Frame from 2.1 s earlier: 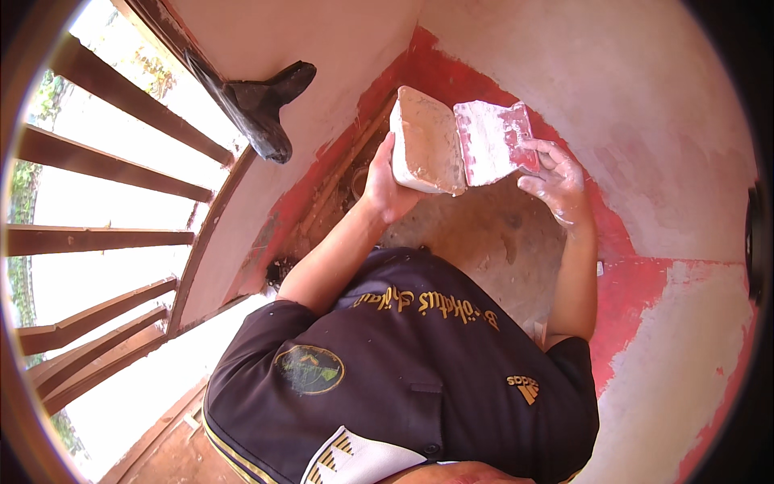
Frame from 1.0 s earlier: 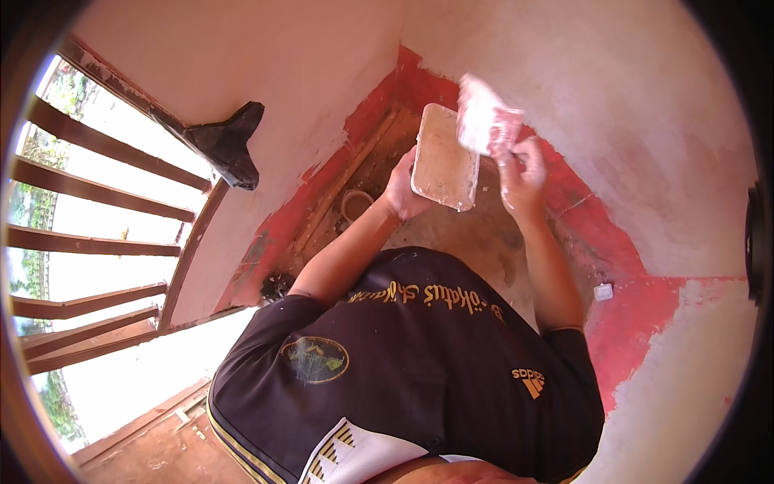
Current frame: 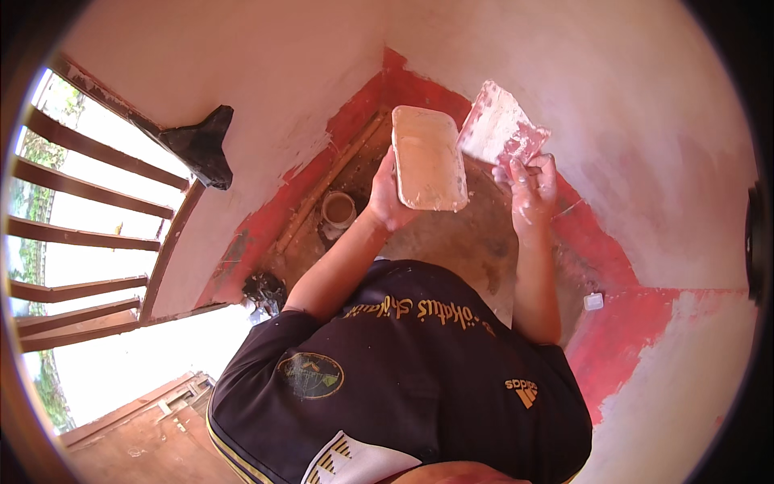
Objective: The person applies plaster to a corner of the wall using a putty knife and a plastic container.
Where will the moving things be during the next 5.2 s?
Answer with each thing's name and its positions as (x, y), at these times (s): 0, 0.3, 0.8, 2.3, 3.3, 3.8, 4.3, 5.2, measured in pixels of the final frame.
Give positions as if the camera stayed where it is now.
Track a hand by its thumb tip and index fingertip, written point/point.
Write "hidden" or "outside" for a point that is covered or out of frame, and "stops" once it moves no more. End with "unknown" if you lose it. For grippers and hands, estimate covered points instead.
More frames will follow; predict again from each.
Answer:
rectangular plastic plaster container: (428, 159) (429, 176) (417, 185) (369, 197) (353, 183) (354, 167) (360, 168) (349, 167)
red plaster-covered putty knife: (501, 127) (464, 144) (459, 171) (424, 195) (425, 178) (403, 184) (406, 209) (392, 219)
left hand: (393, 144)/(434, 141) (405, 149)/(445, 147) (393, 165)/(431, 163) (343, 179)/(378, 185) (316, 167)/(356, 167) (317, 155)/(361, 150) (333, 156)/(373, 157) (318, 154)/(357, 152)
right hand: (513, 164)/(520, 167) (499, 172)/(501, 174) (507, 191)/(510, 192) (451, 221)/(449, 226) (462, 188)/(467, 160) (441, 189)/(422, 158) (441, 199)/(425, 171) (412, 204)/(409, 186)

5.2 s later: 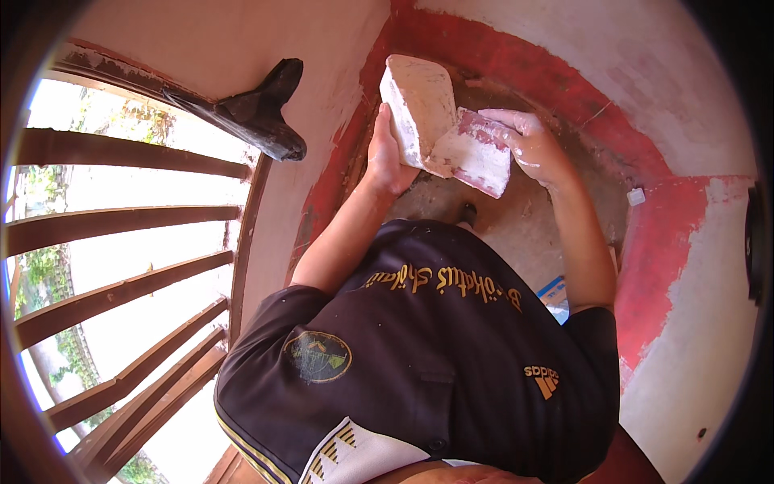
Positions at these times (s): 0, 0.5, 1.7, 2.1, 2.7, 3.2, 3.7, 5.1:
red plaster-covered putty knife: (476, 151) (466, 154) (471, 162) (494, 135) (516, 107) (518, 109) (489, 115) (500, 105)
left hand: (384, 105)/(419, 96) (388, 104)/(415, 97) (372, 115)/(390, 93) (372, 110)/(400, 93) (383, 105)/(423, 90) (374, 104)/(405, 85) (393, 101)/(428, 85) (381, 113)/(408, 90)
right hand: (493, 132)/(481, 117) (488, 136)/(474, 124) (495, 156)/(478, 144) (523, 145)/(508, 128) (536, 139)/(540, 122) (543, 141)/(549, 124) (537, 120)/(532, 97) (531, 100)/(509, 81)

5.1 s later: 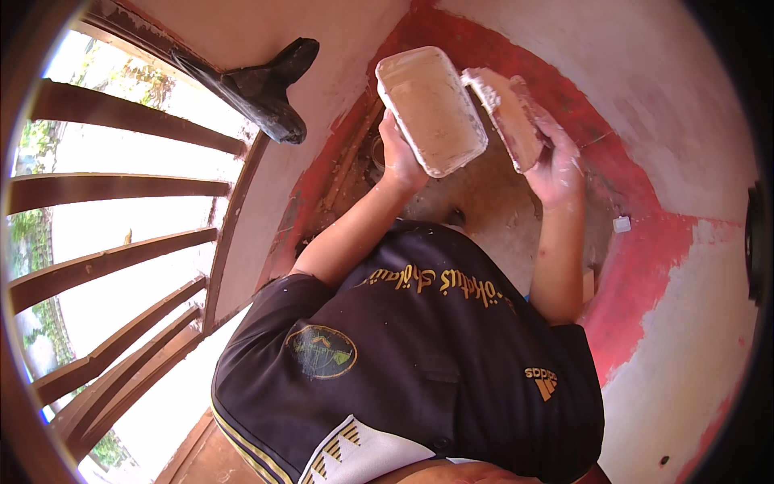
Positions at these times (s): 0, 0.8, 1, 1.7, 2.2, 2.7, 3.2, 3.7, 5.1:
rectangular plastic plaster container: (431, 110) (464, 120) (459, 120) (421, 70) (431, 79) (434, 66) (400, 79) (379, 133) (380, 153)
red plaster-covered putty knife: (509, 119) (561, 140) (552, 135) (494, 82) (486, 95) (483, 105) (481, 104) (446, 85) (495, 100)
left hand: (389, 107)/(419, 89) (433, 102)/(465, 95) (430, 105)/(459, 97) (393, 66)/(409, 55) (401, 75)/(416, 65) (412, 58)/(421, 54) (384, 64)/(397, 67) (360, 123)/(376, 123) (381, 156)/(373, 147)
right hand: (542, 119)/(522, 96) (581, 148)/(574, 131) (567, 147)/(565, 134) (504, 90)/(499, 87) (490, 100)/(485, 99) (486, 112)/(483, 112) (478, 105)/(471, 107) (444, 80)/(442, 83) (474, 97)/(472, 99)

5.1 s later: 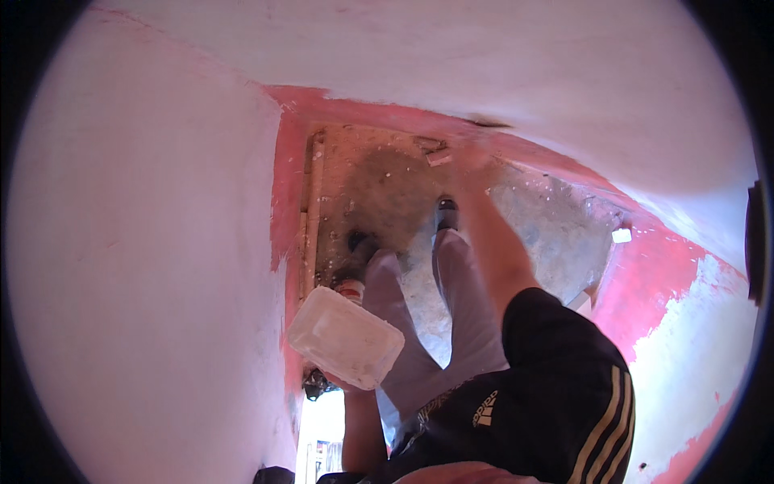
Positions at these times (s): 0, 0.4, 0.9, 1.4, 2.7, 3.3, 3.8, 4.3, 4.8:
rectangular plastic plaster container: (346, 338) (345, 338) (343, 334) (342, 338) (333, 347) (346, 346) hidden hidden hidden
red plaster-covered putty knife: (476, 136) (487, 157) (486, 156) (471, 160) (374, 142) (416, 141) (395, 119) (373, 120) (386, 138)
right hand: (446, 140)/(443, 141) (463, 153)/(461, 152) (460, 158)/(460, 157) (437, 150)/(438, 146) (368, 144)/(369, 142) (401, 149)/(401, 146) (392, 139)/(394, 138) (370, 138)/(374, 132) (379, 150)/(384, 144)

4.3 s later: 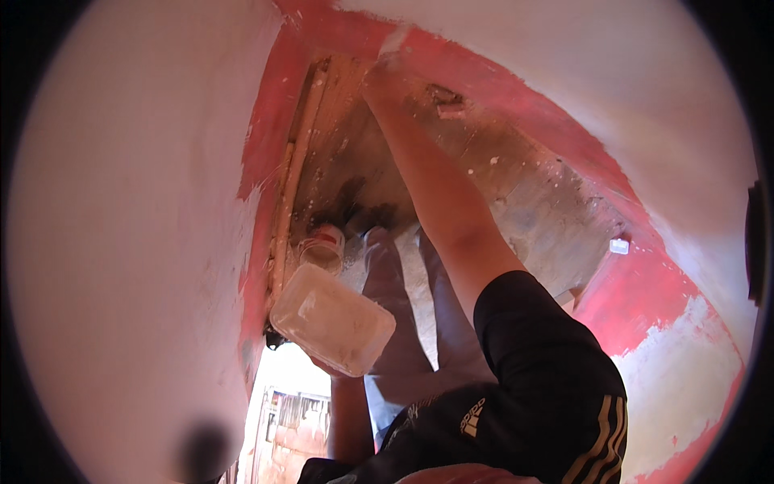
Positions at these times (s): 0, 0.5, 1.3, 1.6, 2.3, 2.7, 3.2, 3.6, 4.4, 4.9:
rectangular plastic plaster container: hidden hidden hidden hidden (329, 324) outside outside outside (315, 470) (313, 480)
red plaster-covered putty knife: (393, 44) (404, 67) (336, 31) (473, 77) (536, 226) hidden hidden outside outside outside
right hand: (384, 63)/(391, 58) (392, 78)/(399, 73) (358, 65)/(366, 56) (439, 85)/(445, 77) (557, 269)/(554, 233) unknown

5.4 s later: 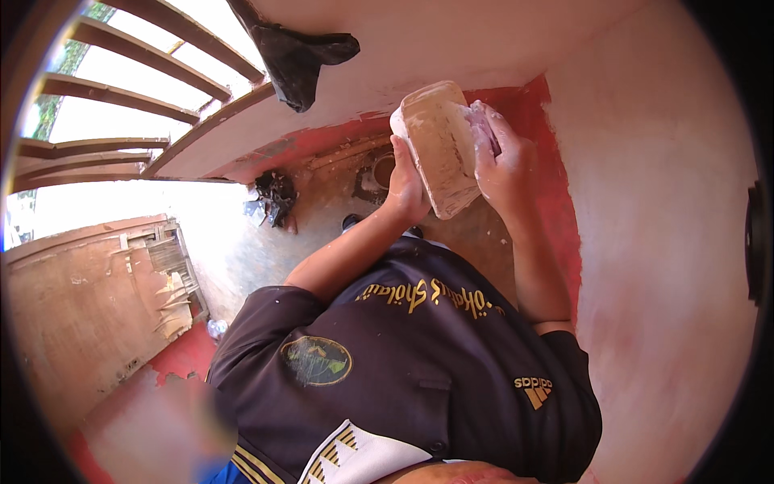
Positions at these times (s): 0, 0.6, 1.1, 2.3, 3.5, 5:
rectangular plastic plaster container: (438, 149) (431, 166) (358, 159) (328, 185) (403, 160) (340, 182)
red plaster-covered putty knife: (473, 133) (464, 149) (393, 146) (344, 197) (428, 165) (362, 187)
small clear plastic cup: hidden hidden hidden hidden (425, 181) (395, 181)
left hand: (390, 136)/(444, 127) (378, 156)/(434, 136) (326, 147)/(363, 136) (317, 180)/(333, 178) (386, 149)/(407, 151) (320, 176)/(338, 174)
right hand: (479, 126)/(478, 105) (470, 143)/(463, 120) (457, 152)/(461, 139) (391, 172)/(392, 171) (415, 190)/(430, 188) (389, 189)/(395, 188)

